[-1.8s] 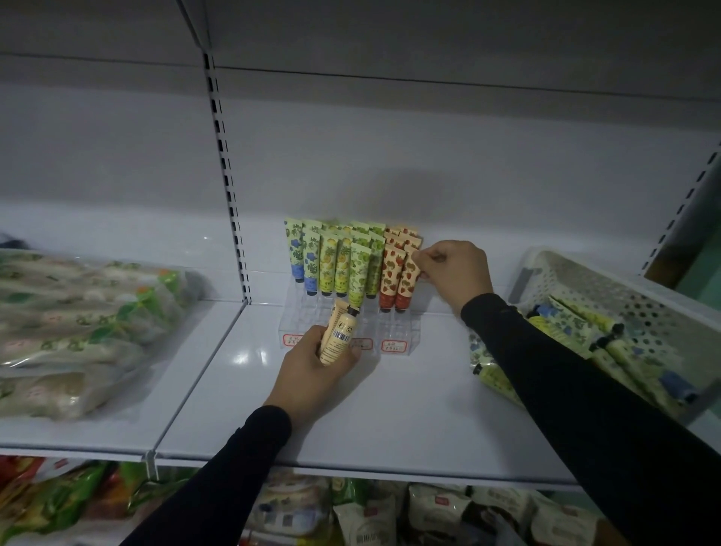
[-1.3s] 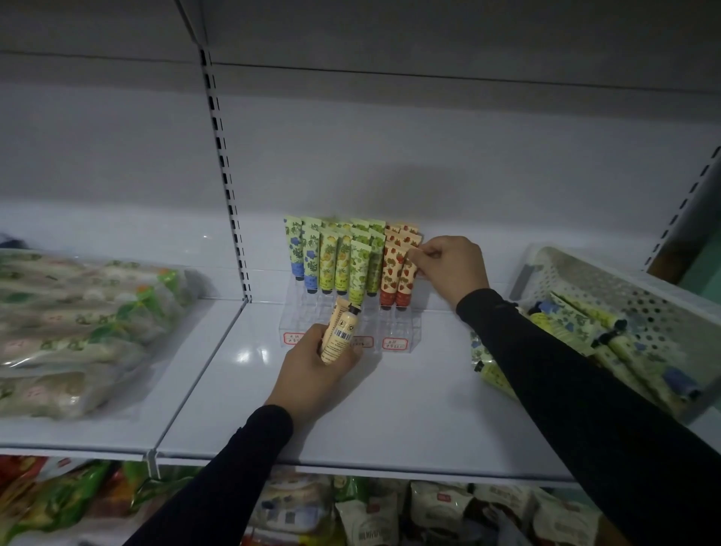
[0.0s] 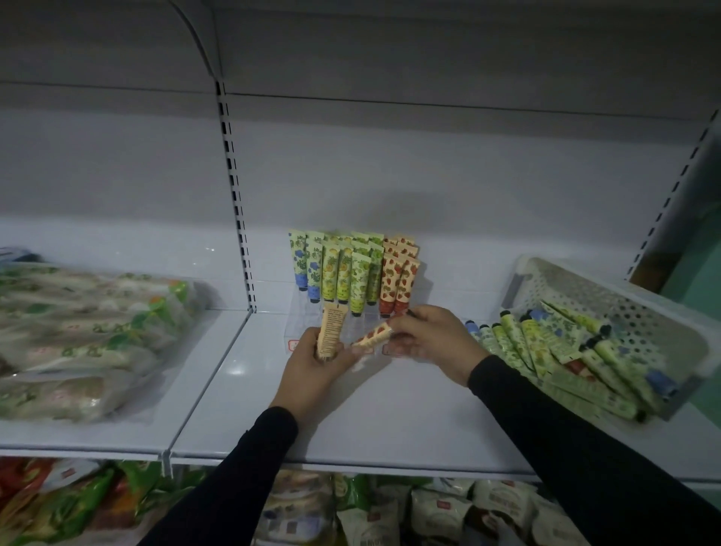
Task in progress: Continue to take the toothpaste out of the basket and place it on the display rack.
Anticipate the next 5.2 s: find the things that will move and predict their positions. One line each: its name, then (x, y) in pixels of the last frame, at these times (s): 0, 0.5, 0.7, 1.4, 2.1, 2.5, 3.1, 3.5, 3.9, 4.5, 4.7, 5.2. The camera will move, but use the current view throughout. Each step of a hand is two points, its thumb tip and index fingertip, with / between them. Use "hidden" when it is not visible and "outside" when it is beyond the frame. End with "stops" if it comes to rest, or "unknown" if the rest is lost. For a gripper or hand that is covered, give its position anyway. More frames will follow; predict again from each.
cream tube with red pattern: (375, 337) (366, 367) (357, 382) (406, 290) (399, 286) (400, 286) (400, 289) (401, 290) (401, 290) (403, 291) (404, 291) (407, 284)
left hand: (360, 345)/(341, 346) (342, 344)/(332, 347) (344, 346)/(333, 347) (336, 340)/(336, 348) (336, 340)/(337, 347) (337, 340)/(336, 347) (337, 340)/(338, 347) (337, 339)/(339, 345) (338, 341)/(339, 348) (340, 343)/(338, 349) (339, 344)/(339, 350) (347, 337)/(351, 340)
right hand: (388, 324)/(387, 328) (362, 367)/(358, 354) (349, 366)/(352, 368) (431, 265)/(424, 275) (414, 268)/(411, 278) (413, 270)/(413, 280) (418, 269)/(426, 296) (419, 271)/(427, 297) (415, 267)/(427, 291) (411, 266)/(432, 300) (412, 265)/(435, 301) (413, 272)/(418, 297)

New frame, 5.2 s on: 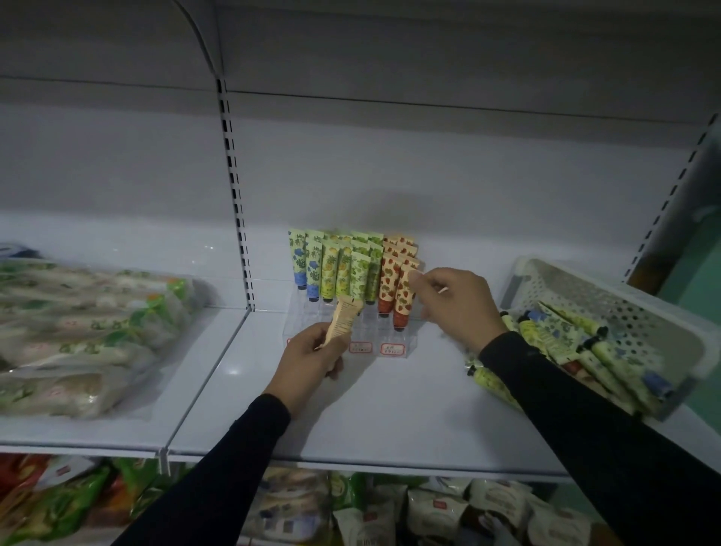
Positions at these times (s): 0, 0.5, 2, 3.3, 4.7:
cream tube with red pattern: (339, 326) (371, 322) (384, 297) stops
left hand: (346, 336)/(350, 339) (382, 343)/(371, 320) (315, 364)/(298, 342) (315, 365)/(292, 353) (315, 366)/(294, 352)
right hand: (412, 271)/(417, 296) (389, 296)/(381, 290) (391, 263)/(399, 279) (387, 266)/(409, 281) (401, 269)/(406, 287)

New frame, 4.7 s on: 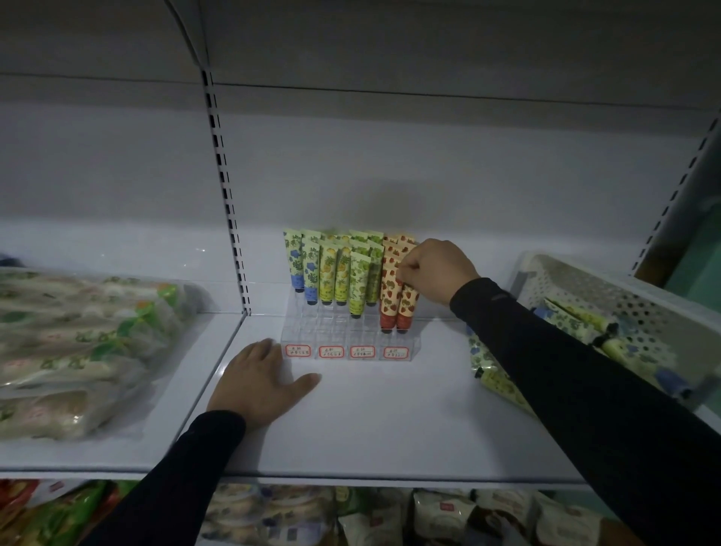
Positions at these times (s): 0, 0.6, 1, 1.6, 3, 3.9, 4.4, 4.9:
yellow-green patterned tube: hidden hidden hidden hidden (479, 401) (406, 364) (389, 343) (375, 342)
yellow-green patterned tube: hidden hidden hidden hidden hidden (354, 358) (366, 348) (338, 350)
yellow-green patterned tube: hidden hidden hidden hidden hidden (328, 398) (334, 371) (319, 382)
left hand: (316, 373)/(293, 358) (316, 373)/(294, 356) (308, 366)/(285, 353) (491, 402)/(471, 354) (440, 351)/(430, 362) (361, 387)/(357, 386) (384, 379)/(366, 360) (363, 362)/(367, 352)
right hand: (403, 268)/(409, 288) (399, 268)/(411, 282) (446, 251)/(448, 262) (533, 379)/(545, 353) (448, 386)/(445, 355) (411, 337)/(407, 324) (391, 318)/(393, 300) (394, 306)/(390, 309)

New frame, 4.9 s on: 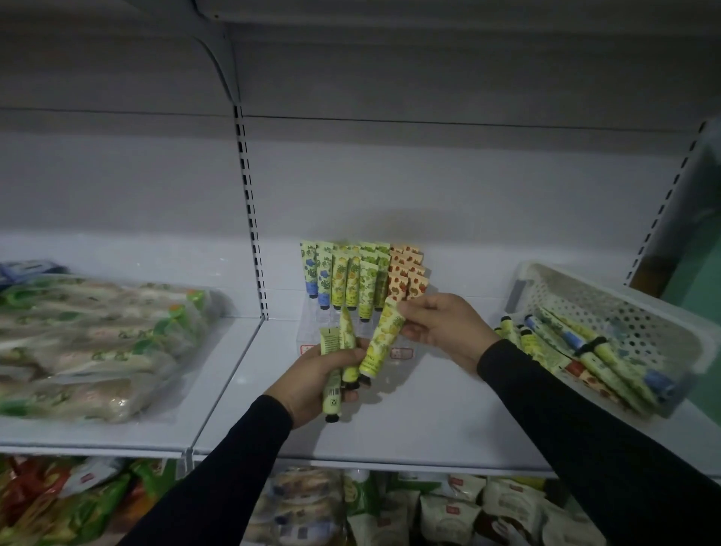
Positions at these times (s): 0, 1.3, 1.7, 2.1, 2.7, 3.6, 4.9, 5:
yellow-green patterned tube: (382, 340) (329, 285) (332, 285) (330, 284) (331, 284) (313, 283) stops
yellow-green patterned tube: (348, 347) (269, 330) (269, 329) (270, 329) (270, 330) (310, 326) (331, 284) (330, 285)
yellow-green patterned tube: (331, 375) (261, 353) (261, 353) (261, 352) (262, 353) (285, 355) (262, 357) (262, 358)
left hand: (370, 357)/(375, 350) (288, 336)/(282, 338) (288, 336)/(283, 338) (289, 337)/(283, 338) (289, 337)/(283, 340) (318, 331)/(320, 338) (275, 338)/(276, 342) (276, 339)/(277, 343)
right hand: (399, 308)/(396, 312) (357, 259)/(361, 275) (362, 260)/(370, 277) (361, 259)/(370, 273) (361, 261)/(369, 270) (327, 288)/(326, 291) (345, 253)/(350, 271) (344, 257)/(350, 273)

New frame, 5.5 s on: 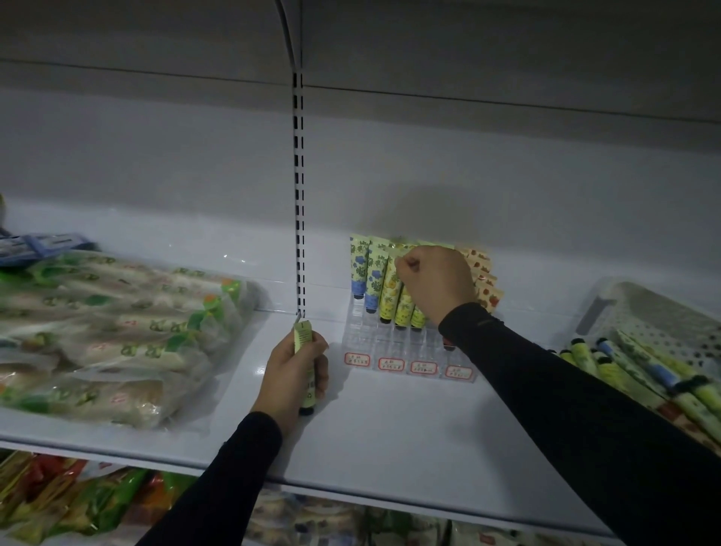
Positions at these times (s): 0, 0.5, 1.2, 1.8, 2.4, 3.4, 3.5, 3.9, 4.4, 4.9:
yellow-green patterned tube: (305, 366) (305, 366) (304, 366) (304, 366) (305, 366) (347, 353) (353, 353) (378, 332) (412, 320) (411, 300)
left hand: (321, 344)/(323, 349) (321, 345)/(323, 349) (320, 345)/(323, 349) (322, 344)/(322, 348) (321, 344)/(324, 349) (373, 355)/(379, 347) (379, 356)/(381, 338) (384, 369)/(386, 354) (373, 358)/(365, 342) (341, 385)/(314, 385)
right hand: (404, 255)/(409, 278) (405, 256)/(409, 277) (402, 256)/(407, 276) (403, 263)/(407, 283) (401, 261)/(415, 280) (358, 309)/(358, 319) (368, 314)/(363, 314) (405, 295)/(392, 289) (428, 283)/(434, 305) (425, 268)/(439, 296)

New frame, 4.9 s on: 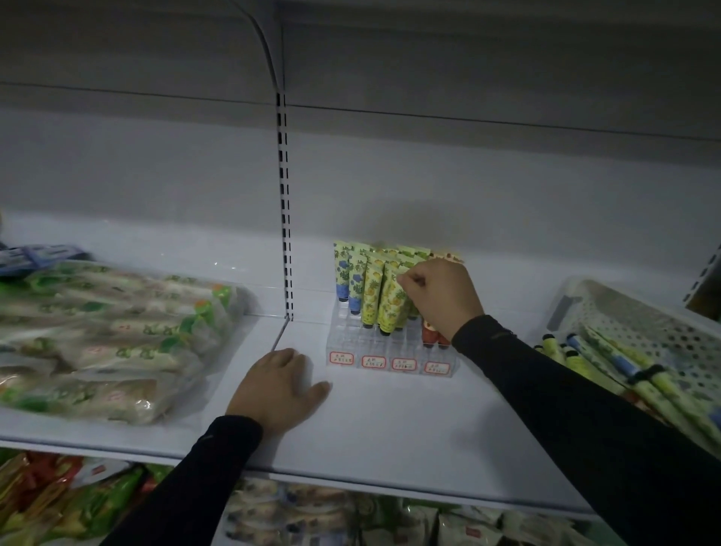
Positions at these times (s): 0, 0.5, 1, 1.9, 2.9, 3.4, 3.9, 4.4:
pale green tube with blue end: (513, 357) (513, 357) (513, 357) (513, 357) (513, 357) (515, 351) (511, 366) (506, 383)
yellow-green patterned tube: (580, 367) (580, 367) (580, 367) hidden (587, 376) (572, 372) (563, 387) (574, 360)
left hand: (326, 381)/(301, 383) (326, 383)/(302, 382) (326, 383)/(304, 378) (327, 383)/(303, 385) (538, 391)/(516, 361) (547, 387)/(525, 374) (531, 415)/(509, 377) (505, 414)/(504, 376)
right hand: (402, 271)/(415, 296) (392, 277)/(408, 301) (391, 276)/(406, 298) (401, 269)/(421, 300) (576, 387)/(590, 373) (558, 379)/(576, 386) (551, 401)/(572, 403) (579, 350)/(583, 329)

